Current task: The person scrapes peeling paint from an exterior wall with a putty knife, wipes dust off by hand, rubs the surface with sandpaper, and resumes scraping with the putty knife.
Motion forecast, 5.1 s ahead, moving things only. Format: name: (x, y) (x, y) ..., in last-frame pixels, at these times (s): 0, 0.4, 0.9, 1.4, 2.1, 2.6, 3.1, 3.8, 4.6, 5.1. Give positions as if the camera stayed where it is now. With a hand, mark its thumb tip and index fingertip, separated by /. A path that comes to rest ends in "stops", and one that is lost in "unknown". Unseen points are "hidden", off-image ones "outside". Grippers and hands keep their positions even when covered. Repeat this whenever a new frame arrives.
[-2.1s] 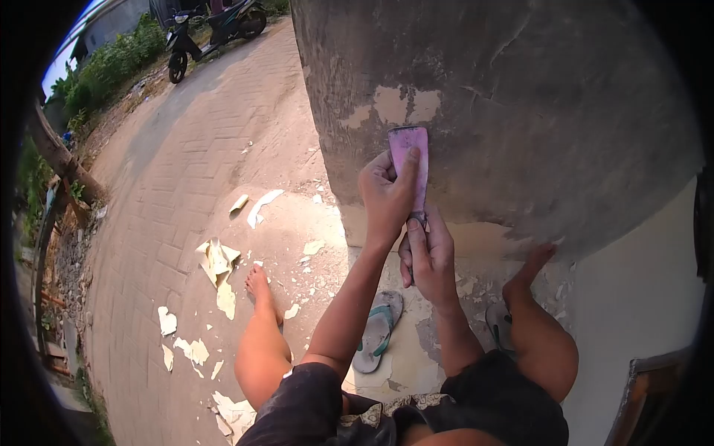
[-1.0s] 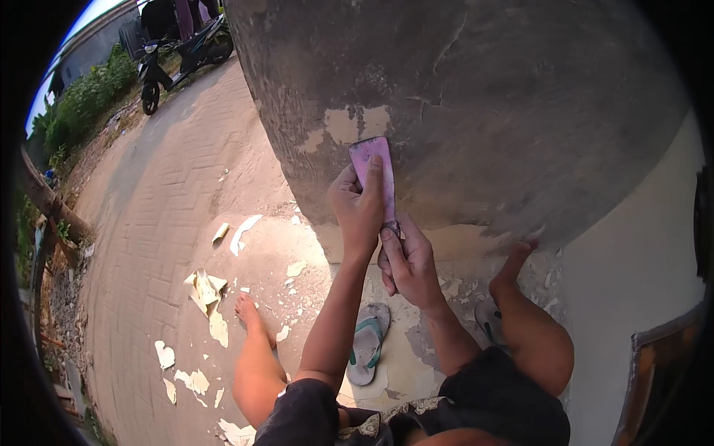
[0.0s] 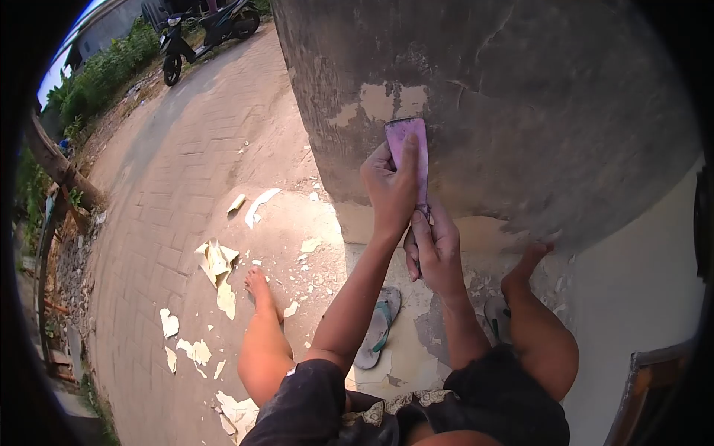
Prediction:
pink putty knife with black handle: (421, 176) (421, 163) (424, 171) (428, 170) (428, 160) (427, 149) (428, 156) (429, 183) (431, 174) (432, 171)
left hand: (411, 136)/(417, 157) (413, 130)/(421, 152) (414, 125)/(422, 149) (413, 121)/(419, 146) (416, 111)/(422, 141) (415, 109)/(423, 139) (414, 116)/(421, 144) (424, 138)/(431, 158) (421, 124)/(431, 142) (418, 125)/(429, 140)
right hand: (416, 212)/(404, 206) (417, 199)/(405, 198) (421, 212)/(412, 193) (424, 204)/(412, 196) (427, 197)/(414, 190) (426, 188)/(411, 188) (427, 198)/(411, 188) (423, 222)/(430, 182) (432, 214)/(436, 164) (429, 210)/(437, 160)

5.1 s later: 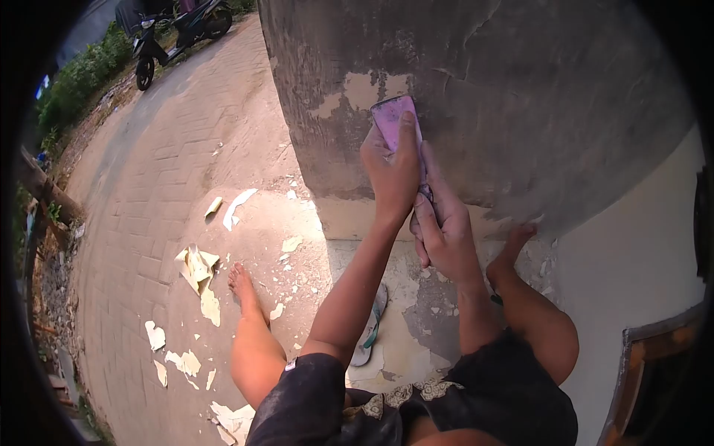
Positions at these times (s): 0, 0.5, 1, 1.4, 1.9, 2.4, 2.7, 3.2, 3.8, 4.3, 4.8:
pink putty knife with black handle: (419, 158) (418, 152) (419, 147) (420, 147) (422, 144) (423, 149) (423, 156) (421, 154) (423, 147) (355, 235) (390, 227)
left hand: (405, 112)/(415, 128) (405, 98)/(414, 114) (401, 94)/(412, 111) (409, 106)/(416, 126) (407, 97)/(416, 115) (412, 113)/(421, 131) (408, 107)/(417, 128) (406, 111)/(415, 132) (407, 95)/(414, 119) (222, 149)/(241, 166) (276, 176)/(257, 198)
right hand: (419, 198)/(424, 147) (421, 191)/(421, 141) (420, 186)/(423, 133) (422, 193)/(425, 139) (425, 193)/(427, 141) (428, 199)/(428, 148) (423, 194)/(427, 144) (423, 196)/(425, 147) (424, 186)/(425, 135) (370, 259)/(357, 221) (408, 246)/(400, 210)

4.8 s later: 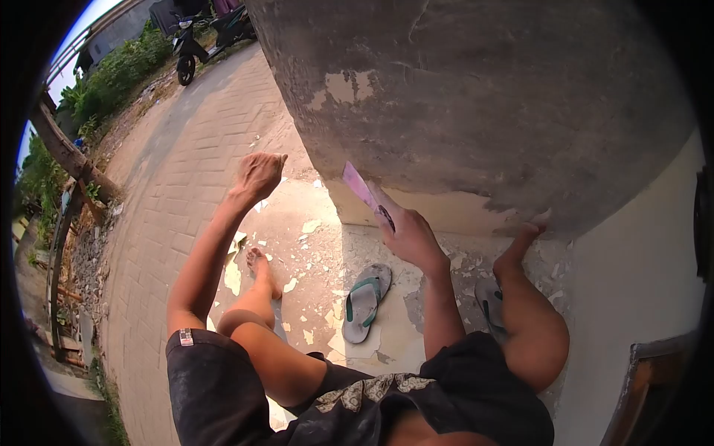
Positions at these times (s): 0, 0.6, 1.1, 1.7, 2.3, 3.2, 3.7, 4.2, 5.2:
pink putty knife with black handle: (370, 198) (318, 238) (238, 260) (355, 294) (340, 274) (328, 262) (328, 187) (374, 162) (351, 159)
left hand: (286, 157)/(271, 174) (284, 243)/(288, 220) (259, 224)/(259, 194) (260, 225)/(258, 218) (240, 242)/(233, 247) (256, 80)/(254, 86) (201, 61)/(228, 68) (232, 200)/(246, 214) (331, 121)/(343, 124)
right hand: (385, 216)/(381, 185) (330, 250)/(325, 225) (261, 266)/(225, 236) (392, 312)/(348, 261) (361, 274)/(336, 264) (360, 275)/(343, 267) (348, 208)/(335, 174) (385, 188)/(386, 146) (357, 177)/(358, 148)

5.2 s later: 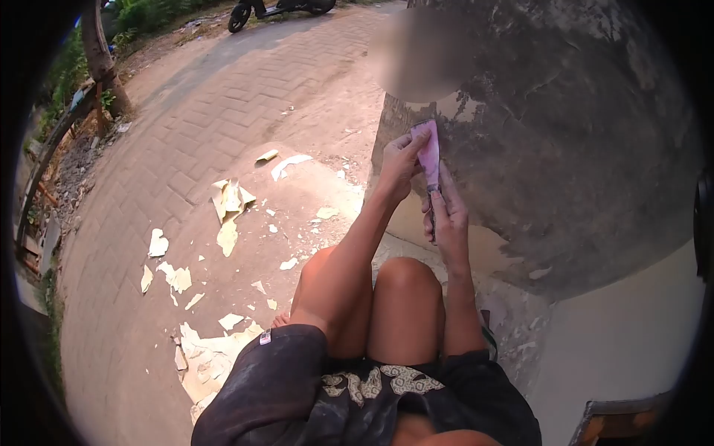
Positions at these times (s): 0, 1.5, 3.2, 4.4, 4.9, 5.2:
pink putty knife with black handle: (431, 173) (426, 148) hidden (439, 167) (445, 166) (445, 163)
left hand: (427, 132)/(431, 138) (423, 105)/(429, 113) unknown
right hand: (435, 191)/(441, 165) (429, 167)/(434, 143) unknown

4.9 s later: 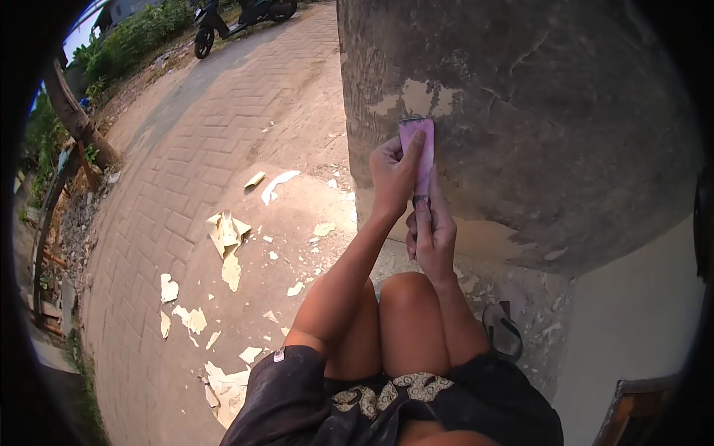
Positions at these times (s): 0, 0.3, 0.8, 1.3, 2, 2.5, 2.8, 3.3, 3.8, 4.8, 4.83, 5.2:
pink putty knife with black handle: (422, 177) (421, 174) (426, 173) (427, 171) (469, 203) (450, 198) (485, 220) (523, 207) (498, 173) (437, 46) (435, 46) (441, 50)
left hand: (419, 130)/(423, 152) (419, 129)/(422, 151) (421, 125)/(425, 148) (423, 124)/(427, 144) (431, 154)/(426, 113) (426, 123)/(406, 80) (425, 132)/(410, 96) (431, 140)/(409, 98) (480, 171)/(470, 161) (425, 63)/(424, 45) (424, 64)/(423, 47) (426, 61)/(426, 52)
right hand: (421, 205)/(428, 170) (421, 202)/(429, 168) (425, 199)/(432, 166) (429, 196)/(434, 163) (463, 226)/(481, 194) (444, 232)/(461, 190) (489, 255)/(496, 204) (547, 227)/(544, 205) (526, 140)/(521, 129) outside/(447, 14) outside/(447, 13) outside/(478, 23)

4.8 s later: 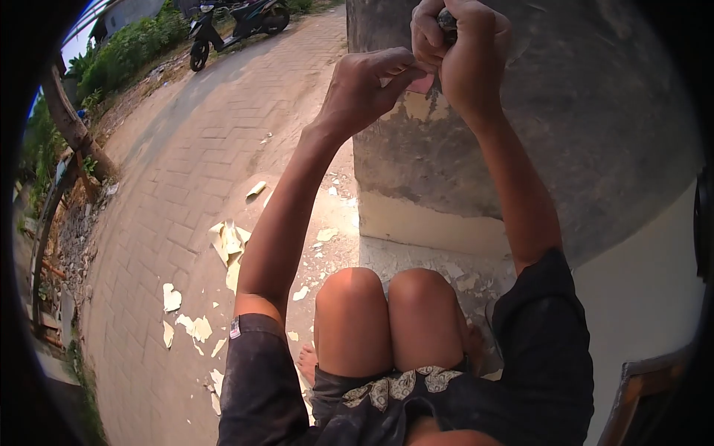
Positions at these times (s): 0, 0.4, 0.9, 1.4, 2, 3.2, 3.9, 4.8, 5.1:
pink putty knife with black handle: (432, 62) (437, 65) (433, 67) (429, 63) (432, 69) (444, 70) (445, 81) (507, 256) (513, 287)
left hand: (422, 76)/(421, 62) (424, 74)/(423, 66) (417, 75)/(419, 64) (414, 77)/(413, 65) (422, 78)/(416, 68) (424, 83)/(416, 74) (424, 93)/(418, 84) (443, 159)/(465, 129) (367, 119)/(334, 90)
right hand: outside/(442, 38) (489, 9)/(466, 44) (481, 9)/(464, 51) (481, 9)/(462, 50) (474, 13)/(462, 55) (502, 29)/(480, 65) (501, 40)/(483, 77) (533, 216)/(525, 222) (541, 260)/(527, 267)

